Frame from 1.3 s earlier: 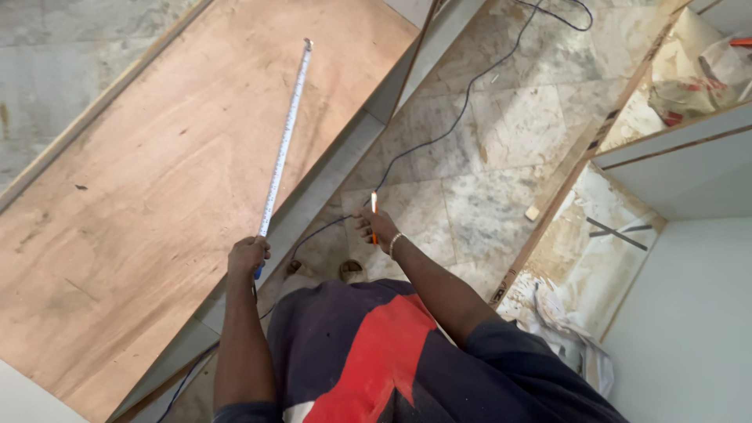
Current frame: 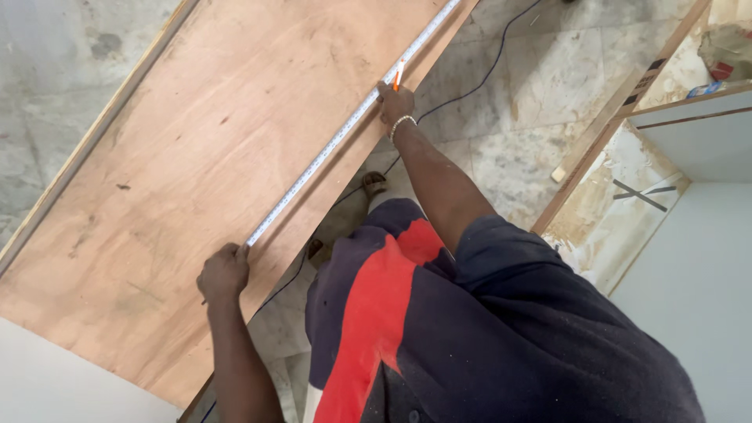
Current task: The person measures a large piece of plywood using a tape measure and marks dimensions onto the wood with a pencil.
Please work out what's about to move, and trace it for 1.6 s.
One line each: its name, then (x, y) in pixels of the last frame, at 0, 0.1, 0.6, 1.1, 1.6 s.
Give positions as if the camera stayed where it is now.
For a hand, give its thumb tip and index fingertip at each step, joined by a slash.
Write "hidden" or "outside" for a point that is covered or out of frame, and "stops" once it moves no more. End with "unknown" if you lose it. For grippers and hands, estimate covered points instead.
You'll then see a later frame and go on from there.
tape measure with extended white blade: (329, 150) (333, 146) (336, 148) (258, 114) (247, 110)
orange and white pencil: (398, 76) (401, 73) (391, 92) (280, 167) (281, 132)
left hand: (246, 243)/(240, 251) (252, 239)/(247, 246) (259, 238)/(255, 244) (213, 243)/(207, 248) (238, 218)/(232, 220)
right hand: (382, 82)/(383, 93) (385, 81)/(383, 92) (377, 94)/(380, 99) (277, 184)/(284, 179) (280, 158)/(284, 161)

